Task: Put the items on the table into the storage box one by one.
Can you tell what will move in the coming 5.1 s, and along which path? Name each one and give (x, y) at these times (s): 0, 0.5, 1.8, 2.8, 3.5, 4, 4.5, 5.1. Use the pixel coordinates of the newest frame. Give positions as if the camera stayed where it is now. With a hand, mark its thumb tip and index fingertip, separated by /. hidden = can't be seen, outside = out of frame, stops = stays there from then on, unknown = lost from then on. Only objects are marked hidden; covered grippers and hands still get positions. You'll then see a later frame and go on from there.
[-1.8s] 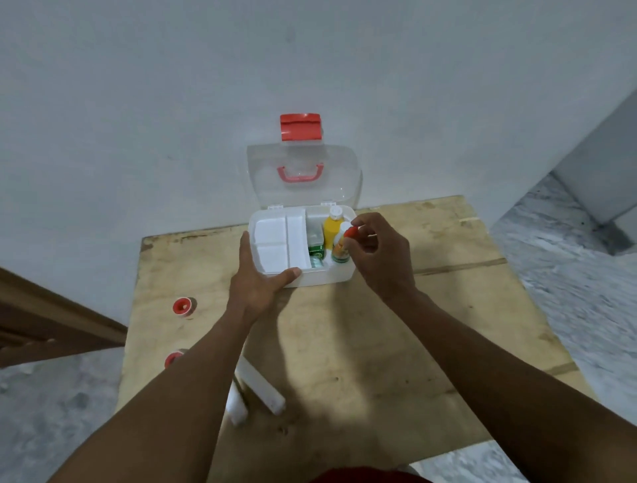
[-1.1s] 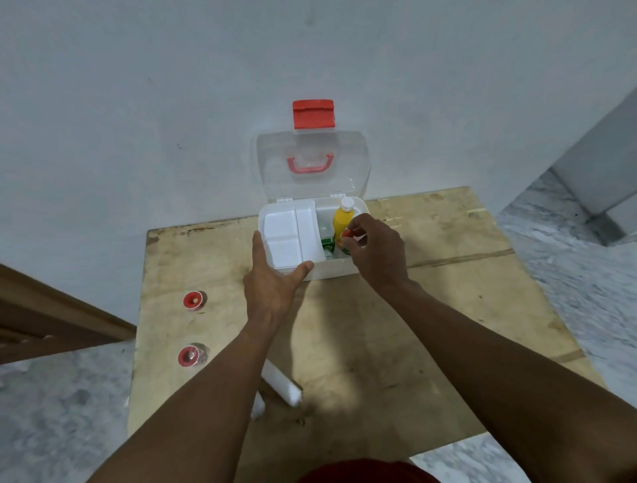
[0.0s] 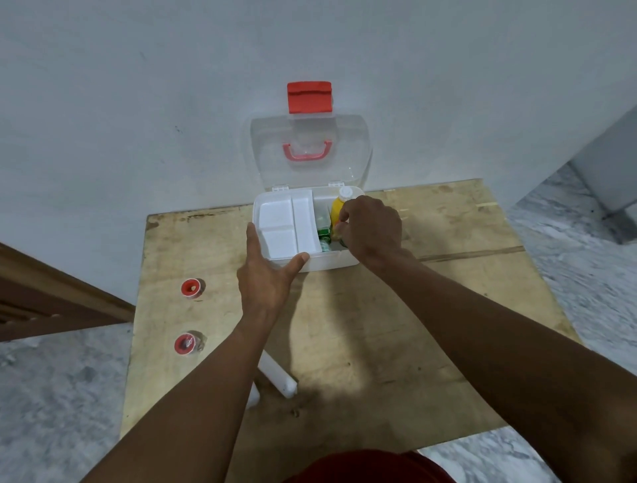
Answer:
pair of white gauze rolls: (269, 379) (269, 379) (269, 379) (247, 361) (325, 317) (374, 243) (356, 217) (339, 247)
left hand: (306, 252)/(251, 222) (305, 253)/(248, 222) (300, 258)/(252, 215) (298, 257)/(241, 215) (301, 260)/(251, 217) stops
right hand: (345, 222)/(346, 221) (342, 234)/(346, 230) (341, 243)/(350, 223) (244, 374)/(269, 350) (317, 333)/(334, 296) (358, 238)/(371, 222) (344, 210)/(376, 184) (323, 245)/(361, 230)

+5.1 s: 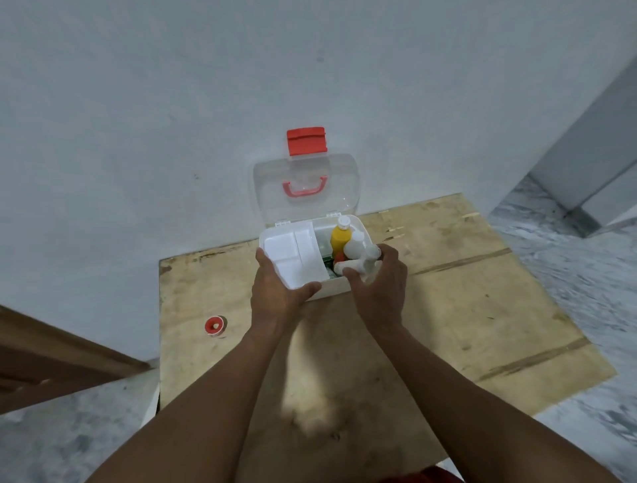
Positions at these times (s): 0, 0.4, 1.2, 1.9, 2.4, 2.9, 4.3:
clear plastic storage box with red handle and latch: (317, 255) (315, 255) (320, 254) (324, 253) (328, 256) (330, 257) (324, 253)
white gauze roll: outside outside outside outside outside (232, 468) (311, 253)
left hand: (321, 283)/(273, 247) (321, 283)/(271, 245) (319, 281)/(271, 246) (323, 280)/(276, 248) (312, 328)/(266, 318) outside/(209, 453) (321, 259)/(302, 231)
right hand: (341, 267)/(373, 249) (351, 264)/(375, 242) (345, 288)/(359, 229) (353, 277)/(351, 220) (355, 275)/(348, 226) (358, 276)/(354, 220) (357, 277)/(349, 216)

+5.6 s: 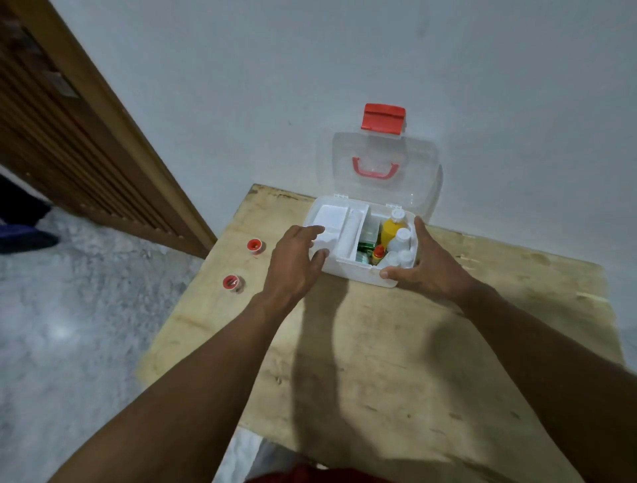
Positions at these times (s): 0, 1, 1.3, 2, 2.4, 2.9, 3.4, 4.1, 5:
clear plastic storage box with red handle and latch: (361, 239) (361, 237) (362, 237) (357, 234) (361, 234) (362, 232) (356, 229) (361, 231) (350, 228)
red and white tape roll: (255, 246) (255, 246) (262, 241) (315, 202) (325, 208) (338, 208) (327, 205) (335, 207) (335, 207)
left hand: (325, 252)/(321, 230) (268, 258)/(239, 232) (272, 239)/(263, 235) (325, 209)/(317, 188) (323, 212)/(326, 195) (334, 216)/(341, 210) (327, 211)/(321, 190) (350, 230)/(334, 204) (340, 254)/(323, 202)
right hand: (378, 273)/(406, 215) (380, 276)/(408, 215) (382, 274)/(412, 216) (376, 271)/(394, 210) (375, 271)/(397, 212) (380, 268)/(399, 212) (373, 264)/(390, 210) (374, 267)/(394, 212) (369, 260)/(409, 215)

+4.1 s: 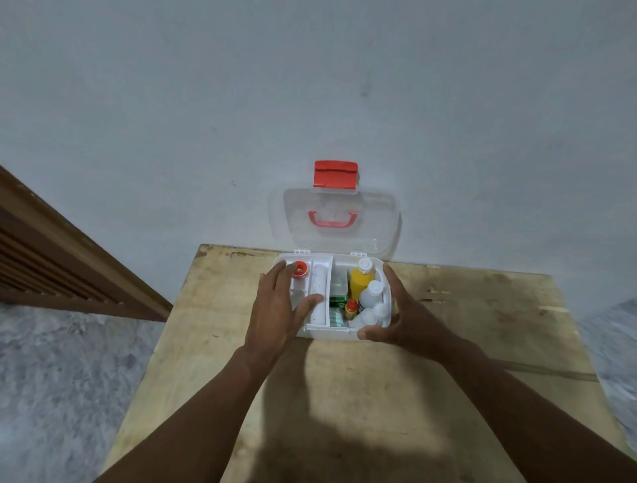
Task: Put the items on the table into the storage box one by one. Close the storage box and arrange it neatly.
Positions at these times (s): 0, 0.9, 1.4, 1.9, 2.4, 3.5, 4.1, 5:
clear plastic storage box with red handle and latch: (332, 294) (320, 292) (320, 292) (325, 291) (317, 291) (317, 295) (322, 298) (322, 299)
left hand: (321, 294)/(297, 264) (315, 326)/(286, 266) (314, 328)/(289, 268) (316, 326)/(292, 264) (316, 327)/(289, 270) (315, 324)/(275, 277) (308, 334)/(278, 273) (315, 329)/(276, 280)
right hand: (354, 332)/(363, 267) (347, 327)/(378, 266) (340, 185)/(359, 170) (345, 190)/(347, 186) (342, 245)/(341, 222) (328, 324)/(330, 308) (331, 351)/(338, 322) (331, 332)/(377, 296)

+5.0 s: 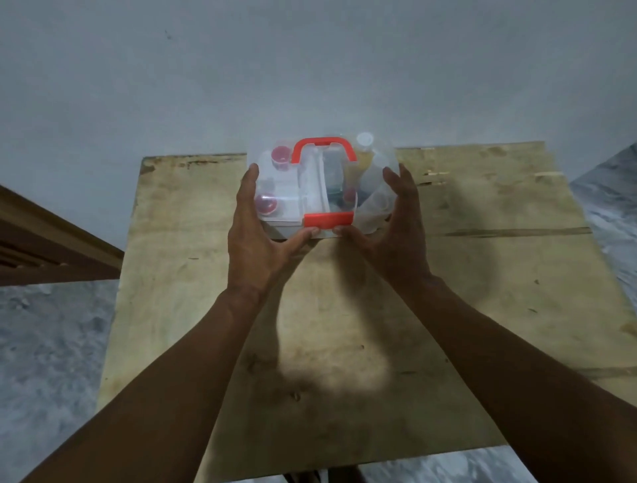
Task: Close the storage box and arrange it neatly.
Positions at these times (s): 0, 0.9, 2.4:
clear plastic storage box with red handle and latch: (322, 184) (323, 184) (313, 146)
left hand: (320, 219)/(260, 170) (323, 223)/(258, 170) (311, 182)/(255, 137)
right hand: (337, 224)/(387, 171) (337, 219)/(389, 170) (336, 175)/(363, 137)

